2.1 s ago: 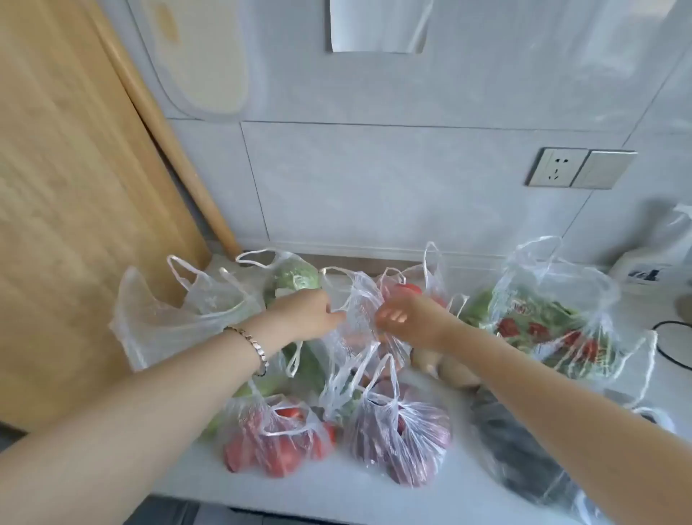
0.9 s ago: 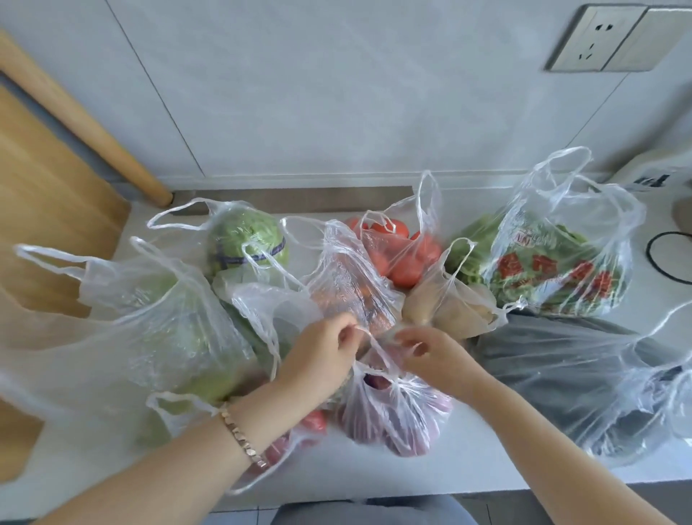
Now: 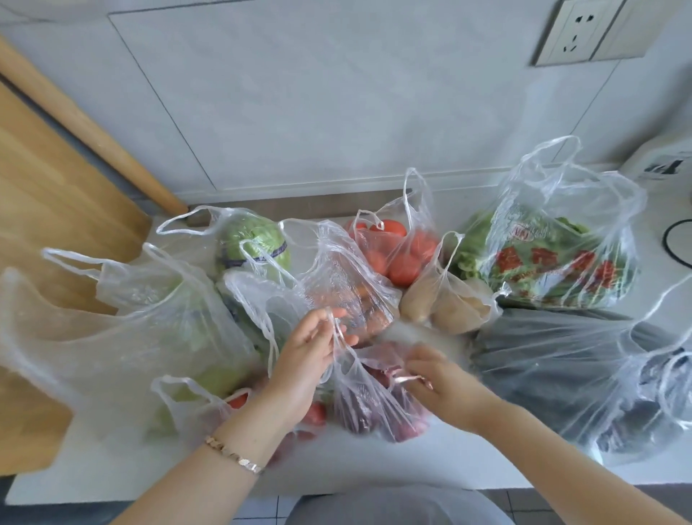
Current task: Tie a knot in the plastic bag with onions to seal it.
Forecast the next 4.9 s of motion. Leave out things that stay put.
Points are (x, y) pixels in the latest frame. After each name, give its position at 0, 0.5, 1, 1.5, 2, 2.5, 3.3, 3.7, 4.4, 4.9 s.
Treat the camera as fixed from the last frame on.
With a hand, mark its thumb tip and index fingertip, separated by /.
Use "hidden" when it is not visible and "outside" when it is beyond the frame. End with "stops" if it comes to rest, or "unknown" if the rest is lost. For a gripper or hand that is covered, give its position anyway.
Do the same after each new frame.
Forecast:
plastic bag of red onions: (378, 401) (399, 415) (408, 430) (415, 437) (411, 427) (405, 411) (415, 419) (409, 414) (412, 421) (410, 421)
left hand: (334, 320)/(351, 316) (378, 355)/(383, 353) (412, 370)/(415, 360) (423, 384)/(398, 390) (400, 365)/(390, 373) (349, 374)/(335, 379) (418, 364)/(421, 366) (391, 342)/(403, 351) (417, 383)/(411, 379) (411, 384)/(410, 386)
right hand: (394, 375)/(397, 384) (433, 359)/(428, 375) (401, 375)/(394, 376) (412, 356)/(412, 372) (404, 385)/(397, 380) (467, 397)/(466, 425) (421, 373)/(420, 357) (412, 374)/(405, 388) (409, 384)/(403, 391) (414, 379)/(410, 389)

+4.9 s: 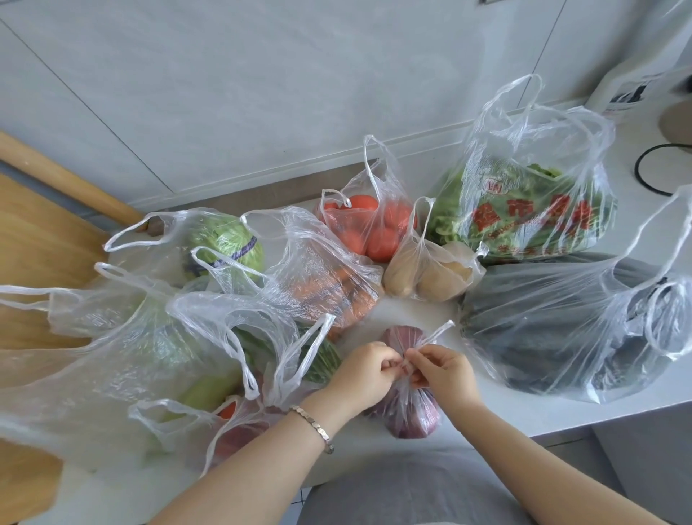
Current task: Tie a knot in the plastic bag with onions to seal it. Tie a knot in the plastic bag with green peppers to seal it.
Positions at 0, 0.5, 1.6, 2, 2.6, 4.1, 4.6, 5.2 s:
plastic bag of red onions: (407, 398) (405, 398) (409, 398) (406, 395) (388, 403) stops
plastic bag of green peppers: (276, 349) (276, 349) (276, 349) (276, 349) (276, 349) (304, 339) (309, 335) (326, 363)
left hand: (404, 360)/(403, 361) (404, 366)/(400, 365) (403, 362)/(403, 359) (384, 359)/(388, 369) (303, 319)/(321, 288) (209, 403)/(265, 250) (266, 266)/(265, 286) (314, 297)/(319, 319)
right hand: (406, 353)/(403, 365) (409, 380)/(387, 368) (407, 380)/(398, 375) (412, 382)/(419, 389) (338, 348)/(327, 288) (350, 221)/(348, 254) (364, 224)/(365, 260) (304, 316)/(312, 344)

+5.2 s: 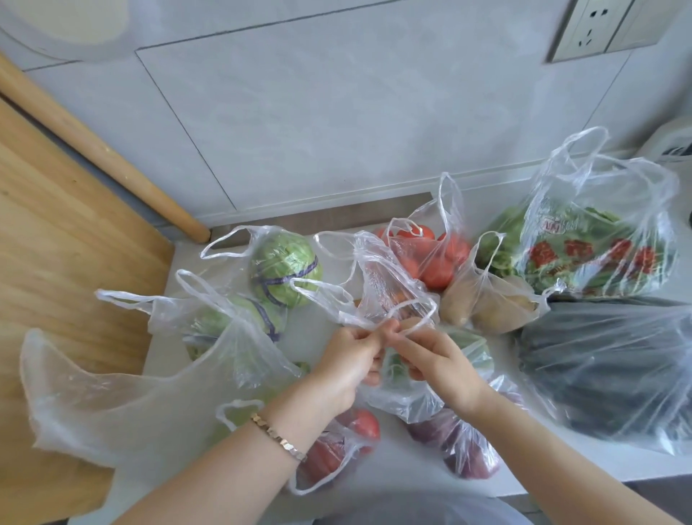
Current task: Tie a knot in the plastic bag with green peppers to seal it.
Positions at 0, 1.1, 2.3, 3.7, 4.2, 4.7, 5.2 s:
plastic bag of green peppers: (416, 381) (398, 373) (400, 378) (372, 428) (376, 416) (385, 411) (373, 414)
left hand: (397, 317)/(400, 339) (387, 311)/(390, 331) (415, 321)/(423, 336) (400, 302)/(417, 305) (404, 343)/(407, 329) (403, 366)/(386, 371) (399, 373)/(400, 375)
right hand: (388, 335)/(402, 361) (407, 358)/(402, 311) (415, 302)/(401, 304) (380, 361)/(377, 391) (395, 360)/(400, 385) (399, 346)/(397, 363) (404, 385)/(382, 364)

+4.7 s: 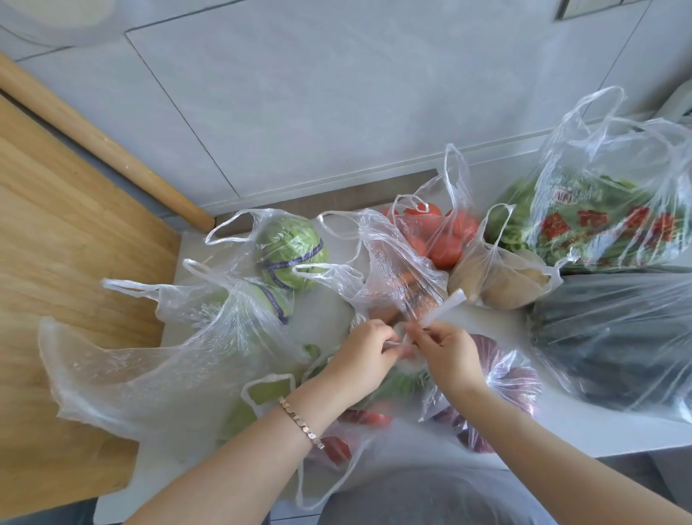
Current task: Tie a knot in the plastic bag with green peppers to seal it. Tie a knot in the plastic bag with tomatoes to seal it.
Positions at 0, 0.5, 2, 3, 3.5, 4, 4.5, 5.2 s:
plastic bag of green peppers: (395, 384) (382, 388) (394, 371) (435, 337) stops
small plastic bag of tomatoes: (344, 435) (344, 435) (344, 435) (285, 452) (246, 451) (311, 437) (337, 445) (341, 439)
left hand: (412, 343)/(395, 349) (409, 351)/(410, 353) (408, 322)/(414, 328) (286, 401)/(269, 384) (263, 326)/(272, 342) (326, 339)/(334, 343) (375, 361)/(375, 354) (365, 357)/(367, 358)
right hand: (408, 324)/(406, 341) (414, 363)/(391, 342) (410, 346)/(408, 344) (335, 477)/(327, 411) (364, 335)/(386, 389) (392, 320)/(378, 333) (370, 356)/(356, 352) (378, 372)/(360, 379)

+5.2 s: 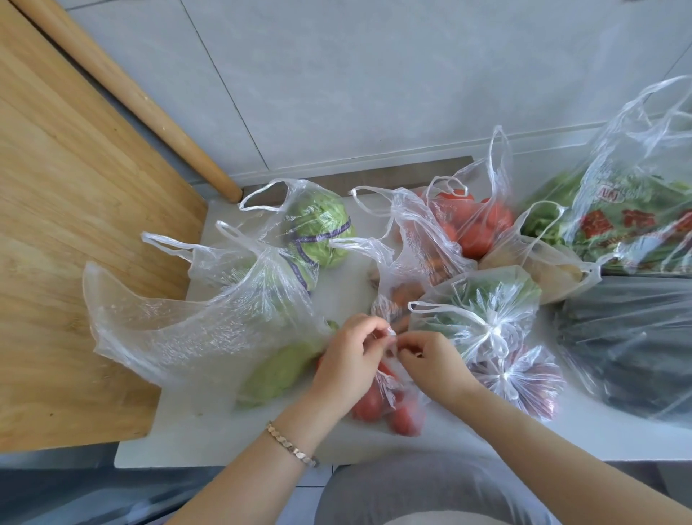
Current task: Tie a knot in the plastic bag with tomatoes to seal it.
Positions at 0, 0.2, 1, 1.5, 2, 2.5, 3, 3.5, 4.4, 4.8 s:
small plastic bag of tomatoes: (387, 401) (384, 394) (371, 383) (374, 387) (378, 398) (369, 400) (378, 397) (370, 400) (375, 398) (366, 400)
left hand: (390, 335)/(392, 337) (387, 324)/(388, 328) (302, 347)/(305, 358) (371, 334)/(380, 348) (376, 338)/(387, 342) (381, 332)/(394, 337) (375, 342)/(354, 332) (368, 335)/(365, 329) (373, 366)/(367, 373) (369, 363)/(367, 376)
right hand: (401, 353)/(383, 357) (391, 359)/(382, 324) (428, 377)/(439, 407) (395, 327)/(388, 350) (368, 365)/(359, 364) (374, 368)/(376, 383) (379, 351)/(374, 367) (350, 365)/(354, 372) (384, 350)/(376, 357) (361, 369)/(370, 360)

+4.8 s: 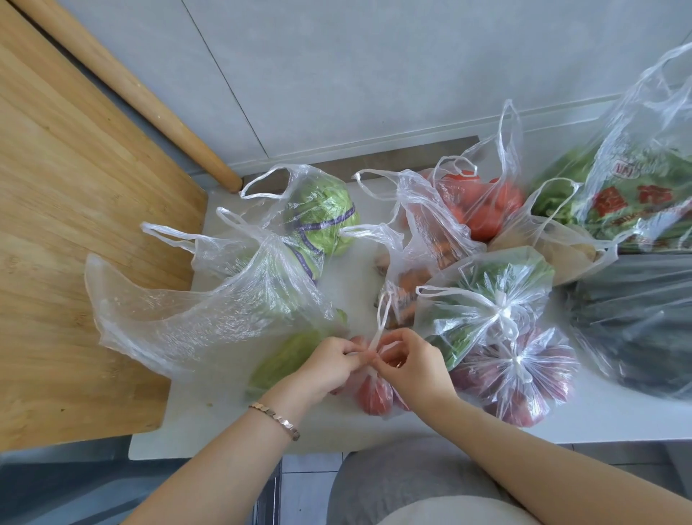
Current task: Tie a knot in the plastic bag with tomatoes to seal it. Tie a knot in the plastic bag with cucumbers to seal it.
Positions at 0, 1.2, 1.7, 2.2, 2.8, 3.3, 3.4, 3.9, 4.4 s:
plastic bag of cucumbers: (265, 328) (265, 328) (265, 328) (265, 328) (265, 328) (265, 328) (265, 328) (237, 332) (249, 355)
left hand: (378, 351)/(377, 363) (377, 356)/(383, 358) (371, 361)/(377, 369) (371, 354)/(376, 364) (354, 348)/(358, 357) (246, 288)/(247, 255) (191, 293)/(141, 254) (159, 277)/(199, 283) (186, 261)/(224, 290)
right hand: (370, 356)/(379, 347) (381, 375)/(368, 362) (378, 360)/(374, 356) (376, 367)/(367, 359) (388, 383)/(398, 394) (317, 279)/(317, 279) (275, 262)/(289, 239) (258, 272)/(259, 266) (313, 245)/(302, 278)

